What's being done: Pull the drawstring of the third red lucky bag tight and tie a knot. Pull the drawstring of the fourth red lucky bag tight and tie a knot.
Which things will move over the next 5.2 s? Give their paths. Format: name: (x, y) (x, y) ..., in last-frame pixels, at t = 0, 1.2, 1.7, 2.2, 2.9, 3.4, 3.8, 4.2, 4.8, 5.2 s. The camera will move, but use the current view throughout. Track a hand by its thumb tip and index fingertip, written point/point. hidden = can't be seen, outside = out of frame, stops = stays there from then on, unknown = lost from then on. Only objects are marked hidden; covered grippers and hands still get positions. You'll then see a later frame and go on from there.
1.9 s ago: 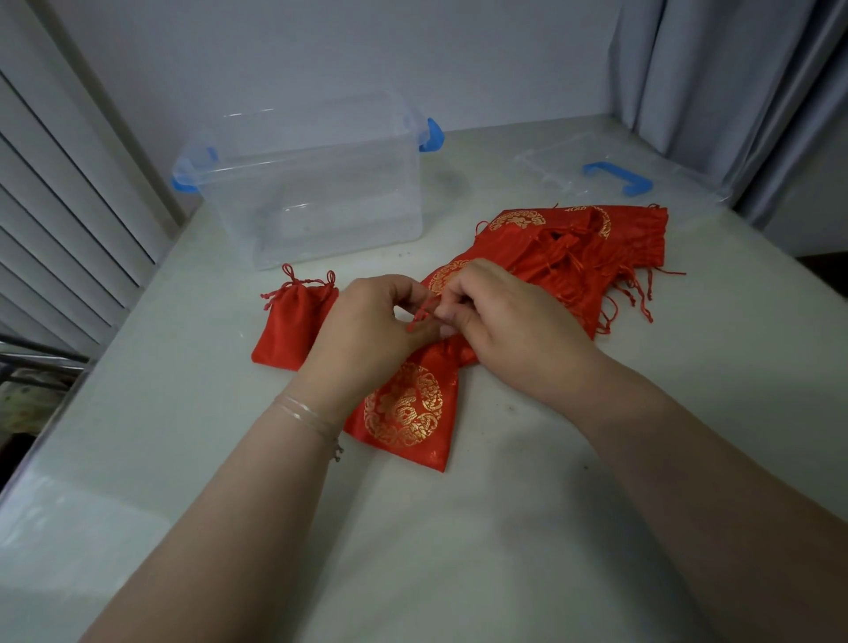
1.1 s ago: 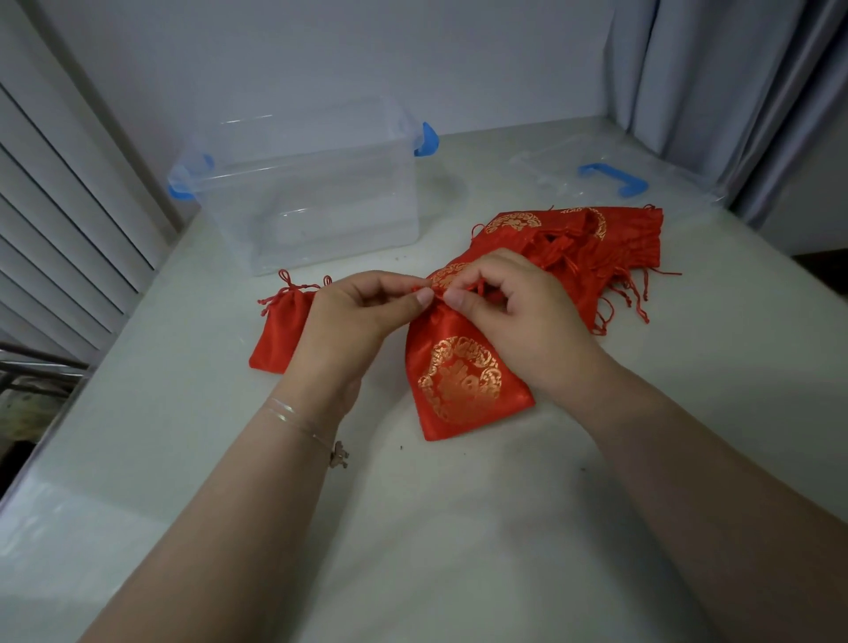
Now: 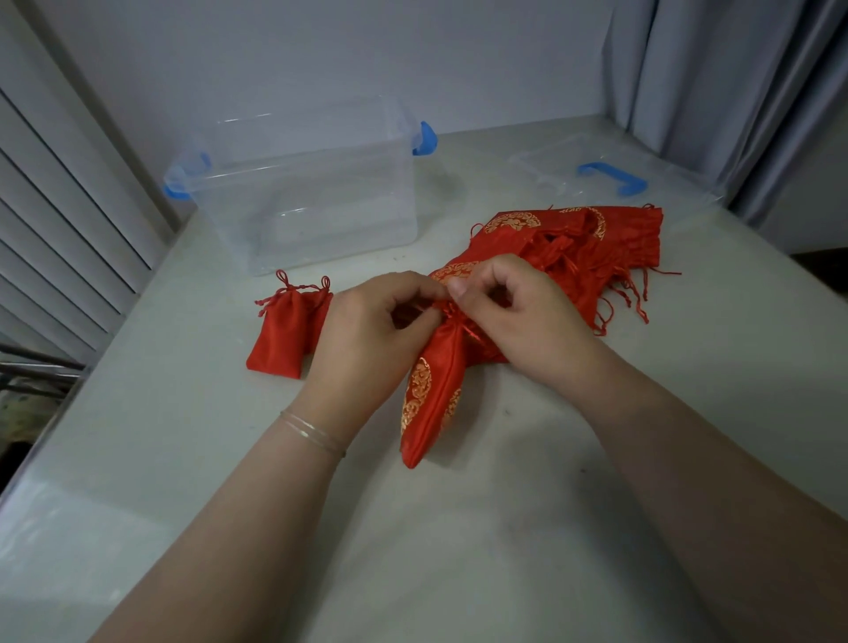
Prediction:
red drawstring bag with gold emblem: (433, 387) (446, 339) (411, 389) (304, 340) (261, 335) stops
red drawstring bag with gold emblem: (468, 266) (468, 266) (468, 266) (467, 279) (465, 295) (421, 329) (430, 339) (450, 331) (458, 323) (471, 318)
left hand: (432, 306)/(451, 293) (432, 298)/(427, 300) (431, 313)/(434, 318) (281, 280)/(271, 261) (381, 269)/(388, 272) (395, 269)/(410, 272) (403, 272)/(419, 277) (354, 256)/(408, 257) (376, 271)/(403, 274) (319, 263)/(357, 281)
right hand: (447, 282)/(461, 300) (469, 295)/(471, 300) (460, 320)/(463, 316) (495, 274)/(493, 250) (498, 261)/(475, 244) (467, 263)/(457, 256) (484, 255)/(433, 277) (507, 245)/(480, 241) (539, 233)/(503, 226) (617, 221)/(572, 206)

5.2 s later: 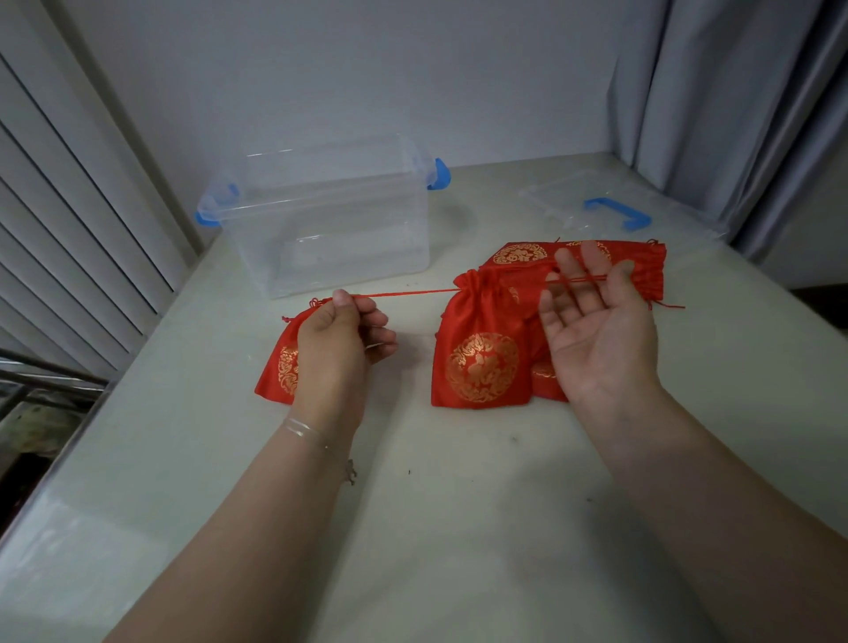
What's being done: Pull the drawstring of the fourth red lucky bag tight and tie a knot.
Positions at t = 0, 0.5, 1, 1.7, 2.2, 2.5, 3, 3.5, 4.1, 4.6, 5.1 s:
red drawstring bag with gold emblem: (482, 347) (475, 382) (449, 433) (429, 431) (426, 440) (435, 443) (422, 438) (455, 404) (493, 408) (462, 410) (458, 418)
left hand: (338, 290)/(373, 308) (341, 291)/(368, 303) (480, 355)/(464, 308) (454, 356)/(465, 320) (472, 378)/(458, 332) (477, 376)/(456, 360) (450, 334)/(453, 340) (412, 321)/(432, 326) (432, 351)/(444, 336) (444, 332)/(459, 322) (443, 329)/(458, 324)
right hand: (620, 258)/(578, 243) (525, 253)/(499, 291) (443, 327)/(439, 348) (452, 319)/(430, 334) (471, 306)/(447, 324) (492, 292)/(466, 303) (507, 279)/(485, 298) (479, 306)/(466, 340) (501, 275)/(473, 282) (468, 338)/(449, 323) (470, 335)/(464, 330)

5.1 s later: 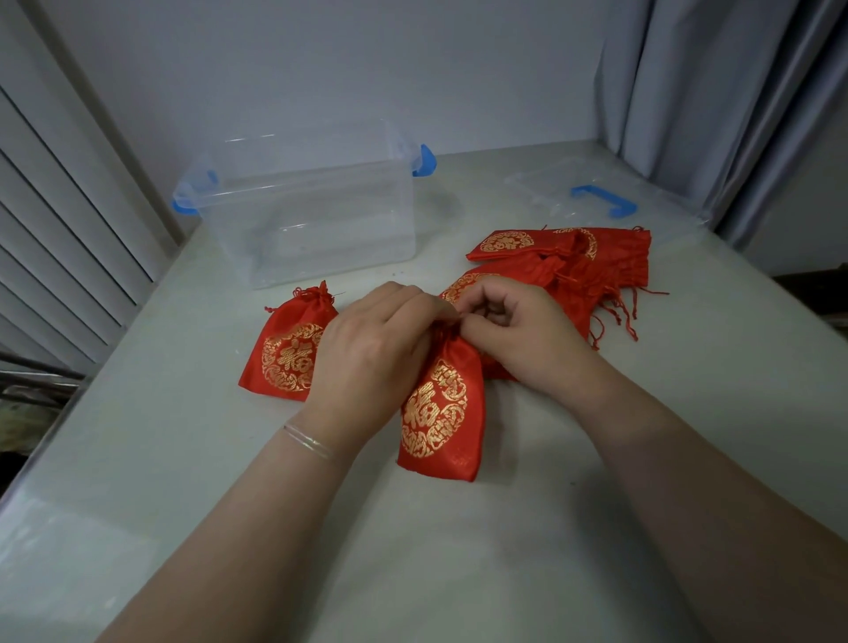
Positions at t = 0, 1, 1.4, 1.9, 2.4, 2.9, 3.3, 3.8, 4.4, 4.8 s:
red drawstring bag with gold emblem: (443, 406) (415, 377) (422, 385) (411, 415) (431, 414) (430, 407) (452, 385) (428, 404) (419, 395) (422, 406)
left hand: (428, 316)/(443, 311) (405, 310)/(423, 284) (412, 307)/(427, 310) (462, 331)/(449, 345) (441, 339)/(437, 324) (442, 323)/(439, 327) (418, 322)/(420, 313) (446, 330)/(448, 323) (430, 320)/(445, 312) (450, 320)/(451, 319)
right hand: (455, 322)/(449, 317) (446, 316)/(453, 324) (461, 322)/(466, 331) (460, 341)/(458, 346) (441, 325)/(442, 318) (443, 323)/(434, 307) (436, 334)/(449, 350) (444, 327)/(446, 340) (448, 297)/(464, 336) (455, 331)/(443, 327)

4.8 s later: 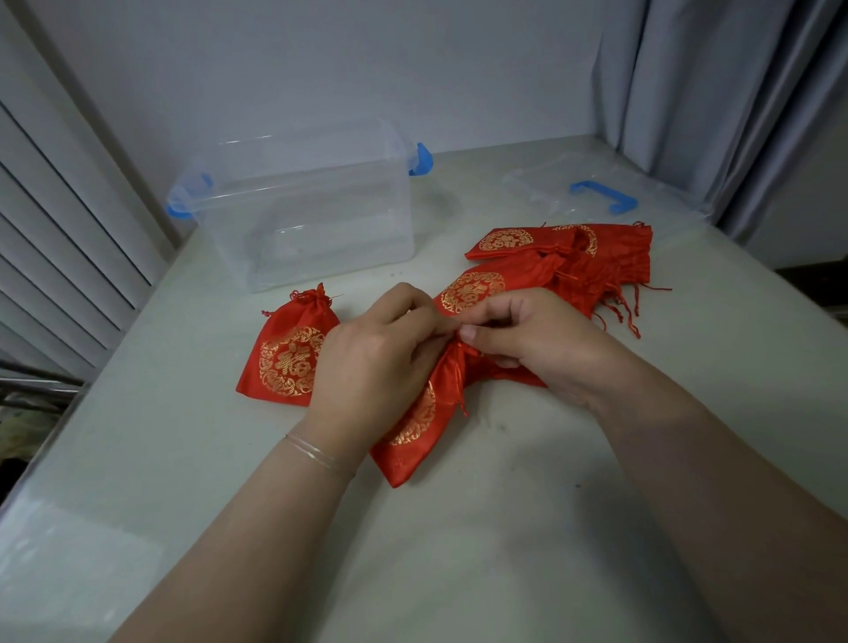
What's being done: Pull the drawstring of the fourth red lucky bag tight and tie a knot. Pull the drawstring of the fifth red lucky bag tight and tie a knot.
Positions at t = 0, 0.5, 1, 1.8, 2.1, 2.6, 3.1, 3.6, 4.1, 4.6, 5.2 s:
red drawstring bag with gold emblem: (421, 411) (417, 412) (428, 353) (322, 350) (320, 344) (293, 351) stops
red drawstring bag with gold emblem: (489, 284) (489, 284) (489, 284) (489, 284) (492, 291) (502, 280) (462, 382) (460, 374) (463, 364) (455, 383) (452, 386)
left hand: (448, 322)/(450, 320) (446, 326)/(451, 319) (409, 325)/(416, 324) (303, 291)/(293, 275) (317, 310)/(294, 282) (407, 288)/(406, 271) (414, 300)/(433, 297) (351, 296)/(374, 298) (352, 288)/(368, 327) (455, 304)/(453, 313) (476, 345)/(470, 298)
right hand: (454, 333)/(442, 328) (456, 321)/(454, 329) (453, 345)/(455, 348) (521, 257)/(550, 225) (522, 271)/(536, 260) (510, 232)/(519, 212) (468, 304)/(461, 282) (480, 268)/(515, 315) (492, 288)/(514, 297) (427, 325)/(415, 298) (466, 277)/(447, 306)

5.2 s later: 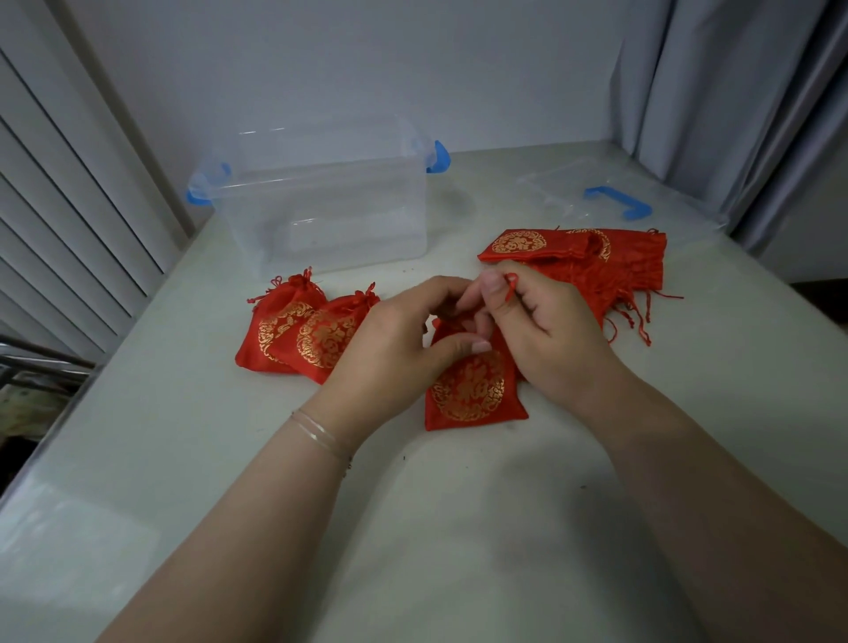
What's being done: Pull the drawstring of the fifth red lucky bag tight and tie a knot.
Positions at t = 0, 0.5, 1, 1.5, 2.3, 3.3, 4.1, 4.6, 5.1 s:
red drawstring bag with gold emblem: (472, 378) (466, 375) (446, 365) (479, 354) (451, 381) (429, 371) (419, 381) (429, 391) (422, 377)
left hand: (490, 342)/(486, 295) (482, 327)/(456, 304) (421, 302)/(440, 298) (431, 323)/(428, 309) (434, 298)/(448, 298) (440, 296)/(439, 295) (429, 278)/(440, 328) (466, 347)/(461, 343) (440, 313)/(446, 299)
right hand: (484, 273)/(462, 303) (514, 246)/(481, 284) (501, 264)/(488, 295) (502, 261)/(480, 246) (462, 297)/(446, 287) (467, 326)/(471, 335) (444, 312)/(451, 317) (437, 308)/(436, 309) (464, 295)/(475, 310)

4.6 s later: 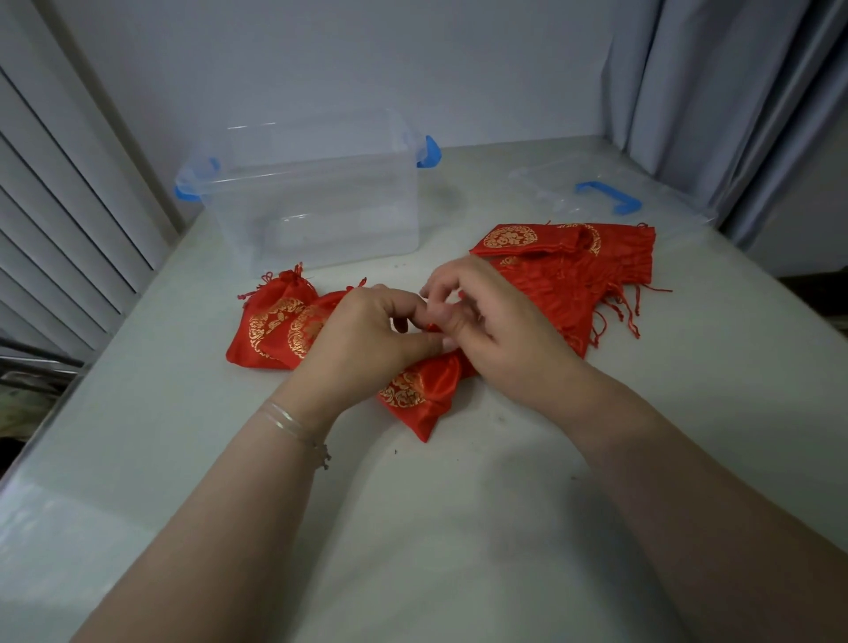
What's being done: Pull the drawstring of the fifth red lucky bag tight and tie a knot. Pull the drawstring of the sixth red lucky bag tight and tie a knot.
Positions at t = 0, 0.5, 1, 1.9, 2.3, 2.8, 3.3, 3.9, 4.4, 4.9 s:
red drawstring bag with gold emblem: (420, 384) (413, 371) (425, 372) (457, 389) (436, 393) (432, 374) (422, 341) (295, 330) stops
red drawstring bag with gold emblem: hidden (483, 337) (483, 337) (483, 337) (483, 337) (483, 337) (483, 337) (488, 327) (477, 326) (446, 377)
left hand: (456, 340)/(451, 336) (431, 307)/(436, 293) (441, 324)/(440, 304) (432, 308)/(442, 303) (449, 310)/(448, 308) (428, 299)/(424, 304) (398, 281)/(402, 285) (305, 277)/(300, 238) (437, 276)/(443, 300) (383, 274)/(411, 289)
right hand: (426, 302)/(426, 303) (454, 289)/(465, 304) (455, 308)/(432, 294) (448, 288)/(467, 318) (459, 323)/(445, 313) (466, 313)/(468, 312) (480, 286)/(480, 275) (505, 313)/(560, 280) (465, 280)/(479, 264) (465, 306)/(474, 312)

